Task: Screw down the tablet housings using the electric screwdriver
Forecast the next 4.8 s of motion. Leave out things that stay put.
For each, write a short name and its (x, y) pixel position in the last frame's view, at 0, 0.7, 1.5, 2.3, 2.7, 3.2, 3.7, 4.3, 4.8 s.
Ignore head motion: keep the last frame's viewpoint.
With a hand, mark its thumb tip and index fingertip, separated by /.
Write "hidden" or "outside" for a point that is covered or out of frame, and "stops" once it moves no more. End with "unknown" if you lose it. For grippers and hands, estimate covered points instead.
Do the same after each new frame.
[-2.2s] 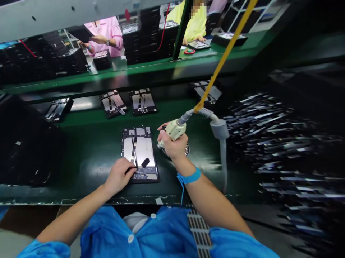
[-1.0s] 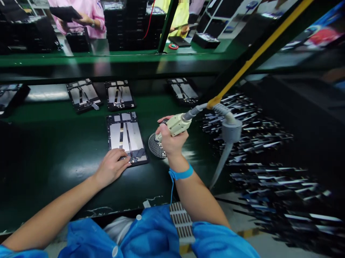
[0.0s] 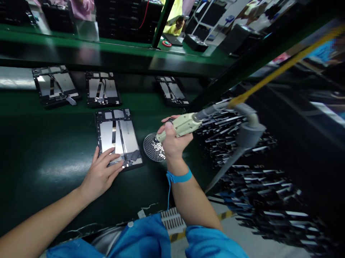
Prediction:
cream electric screwdriver: (182, 125) (157, 150) (186, 123) (171, 142) (147, 151) (140, 153) (171, 141) (165, 137) (162, 135)
open tablet housing: (119, 138) (115, 135) (119, 136) (117, 136) (115, 135) (109, 135) (118, 141) (101, 66) (98, 74)
open tablet housing: (102, 88) (102, 88) (102, 88) (102, 88) (102, 88) (102, 88) (102, 88) (102, 88) (54, 75)
left hand: (118, 166)/(124, 164) (120, 164)/(126, 161) (119, 164)/(124, 161) (124, 170)/(124, 156) (122, 169)/(125, 156) (113, 159)/(116, 150) (119, 171)/(119, 154) (95, 98)/(90, 90) (48, 86)/(44, 86)
right hand: (167, 122)/(172, 119) (133, 154)/(136, 142) (171, 119)/(176, 117) (152, 139)/(156, 130) (123, 156)/(127, 142) (121, 157)/(123, 144) (150, 140)/(154, 131) (147, 136)/(148, 131) (147, 135)/(148, 130)

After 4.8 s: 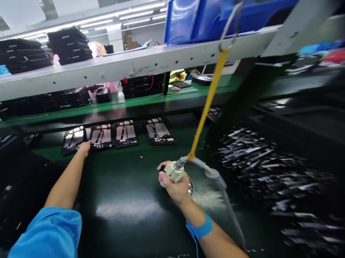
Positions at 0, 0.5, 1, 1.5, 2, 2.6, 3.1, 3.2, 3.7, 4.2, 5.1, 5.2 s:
cream electric screwdriver: (173, 171) (176, 165) (175, 165) (172, 166) (175, 166) (177, 165) (188, 165) (190, 164) (190, 162) (190, 163) (164, 182) (164, 183)
open tablet housing: (102, 136) (108, 158) (147, 198) (146, 196) (145, 196) (144, 194) (143, 177) (143, 175) (142, 174) (141, 174) (136, 169) (136, 169)
left hand: (95, 138)/(93, 138) (93, 163)/(91, 154) (135, 221)/(136, 202) (136, 231)/(145, 227) (141, 231)/(149, 225) (141, 228)/(149, 225) (145, 204)/(150, 200) (145, 205)/(150, 201) (146, 208)/(152, 207) (145, 207)/(150, 204) (146, 201)/(150, 197) (146, 201)/(150, 197)
right hand: (159, 172)/(160, 167) (163, 165)/(165, 161) (162, 166)/(164, 162) (160, 167)/(162, 165) unknown

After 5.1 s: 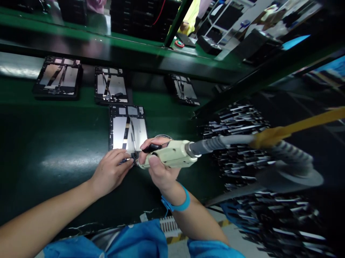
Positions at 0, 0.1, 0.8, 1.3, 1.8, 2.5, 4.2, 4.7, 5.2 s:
cream electric screwdriver: (172, 154) (172, 155) (205, 130) (197, 127) (207, 142) (159, 159) hidden hidden hidden
open tablet housing: (128, 133) (129, 132) (145, 135) (146, 134) (137, 135) (120, 128) (108, 74) stops
open tablet housing: (111, 85) (111, 85) (111, 85) (111, 85) (111, 85) (111, 85) (78, 78) (83, 110) (138, 192)
left hand: (130, 165)/(136, 161) (130, 165)/(136, 161) (127, 165)/(134, 162) (127, 166)/(135, 163) (131, 167)/(134, 156) (131, 167)/(135, 157) (70, 76)/(67, 77) (71, 105)/(68, 99) (114, 168)/(114, 154)
right hand: (149, 156)/(154, 143) (147, 157)/(152, 144) (185, 125)/(190, 122) (180, 121)/(185, 120) (184, 135)/(187, 129) (135, 159)/(141, 144) unknown

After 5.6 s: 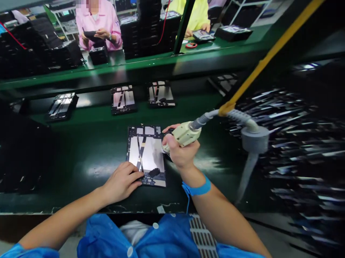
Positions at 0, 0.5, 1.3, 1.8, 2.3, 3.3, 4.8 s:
cream electric screwdriver: (184, 135) (184, 134) (198, 130) (205, 125) (205, 124) (164, 146) (166, 140)
open tablet housing: (146, 156) (148, 155) (146, 148) (144, 136) (143, 136) (137, 132) (137, 134)
left hand: (141, 182)/(145, 176) (144, 189)/(151, 183) (142, 176)/(149, 172) (142, 166)/(147, 162) (142, 164)/(147, 161) (144, 162)/(148, 159) (147, 165)/(148, 155)
right hand: (166, 134)/(170, 130) (165, 135)/(168, 131) (177, 129)/(181, 125) (187, 123)/(192, 119) (187, 122)/(193, 120) (146, 149)/(151, 140) (150, 143)/(153, 134)

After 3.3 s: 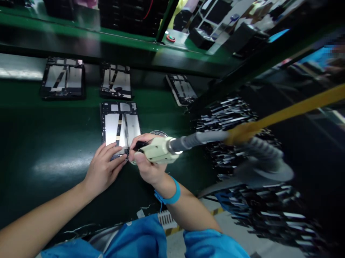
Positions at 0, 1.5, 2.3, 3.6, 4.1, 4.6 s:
cream electric screwdriver: (157, 150) (163, 145) (149, 150) (170, 136) (171, 134) hidden
open tablet housing: (120, 129) (120, 131) (120, 127) (146, 62) (96, 77) (96, 77)
open tablet housing: (116, 80) (116, 80) (116, 80) (116, 80) (107, 93) (94, 112)
left hand: (122, 161)/(127, 157) (125, 164)/(127, 153) (124, 163)/(127, 152) (118, 90)/(112, 88) unknown
right hand: (133, 153)/(139, 140) (141, 147)/(144, 134) (124, 154)/(130, 140) (153, 134)/(154, 130) (155, 133)/(154, 129) unknown

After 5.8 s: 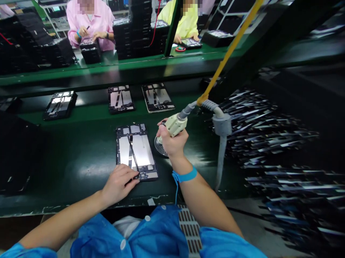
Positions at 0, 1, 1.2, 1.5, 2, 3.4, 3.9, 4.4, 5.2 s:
cream electric screwdriver: (174, 125) (177, 124) (185, 123) (187, 121) (187, 120) (152, 142) (188, 123) (191, 121) (153, 135)
open tablet housing: (136, 152) (136, 150) (133, 144) (132, 135) (132, 135) (129, 130) (132, 132) (132, 132) (128, 132)
left hand: (137, 179)/(141, 175) (136, 180)/(141, 177) (134, 170)/(139, 168) (134, 160)/(139, 158) (133, 161)/(138, 158) (133, 158)/(139, 156) (134, 158)/(139, 156) (134, 158)/(139, 156) (137, 161)/(138, 152)
right hand: (160, 125)/(162, 123) (161, 126)/(164, 123) (169, 122)/(171, 120) (173, 118)/(177, 116) (174, 118)/(179, 116) (134, 146)/(139, 137) (173, 120)/(178, 118) (178, 118)/(184, 116) (139, 137)/(143, 131)

